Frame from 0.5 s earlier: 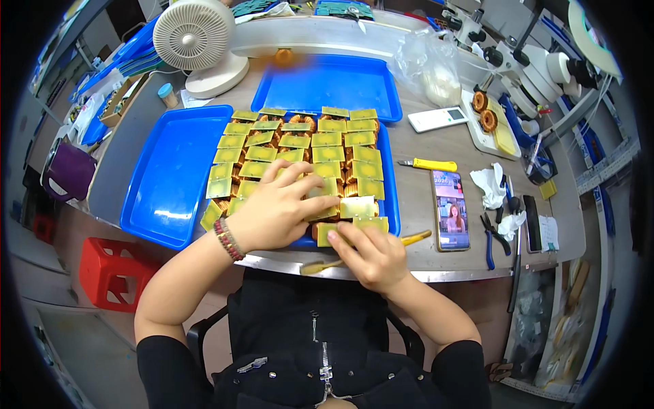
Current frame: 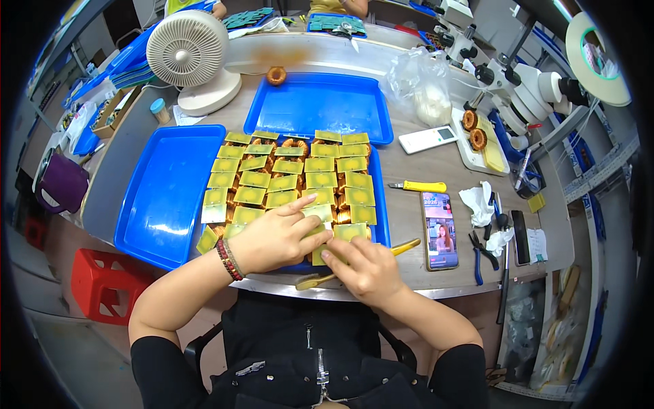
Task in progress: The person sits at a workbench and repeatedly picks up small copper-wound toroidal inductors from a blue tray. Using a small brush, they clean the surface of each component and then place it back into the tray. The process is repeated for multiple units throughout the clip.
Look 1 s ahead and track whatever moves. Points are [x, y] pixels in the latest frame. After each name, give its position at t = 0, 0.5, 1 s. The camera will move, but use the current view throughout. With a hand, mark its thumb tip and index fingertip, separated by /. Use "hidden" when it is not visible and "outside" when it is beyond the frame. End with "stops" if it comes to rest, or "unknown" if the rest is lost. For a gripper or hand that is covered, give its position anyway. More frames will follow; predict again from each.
small yellow-handled brush: [359, 266] [367, 265] [399, 229]
copper toroidal inductor with yellow base plate: [324, 256] [336, 260] [332, 274]
left hand: [304, 246]/[328, 233] [297, 258]/[322, 236] [207, 241]/[173, 172]
right hand: [338, 268]/[332, 252] [345, 272]/[334, 256] [400, 226]/[405, 197]

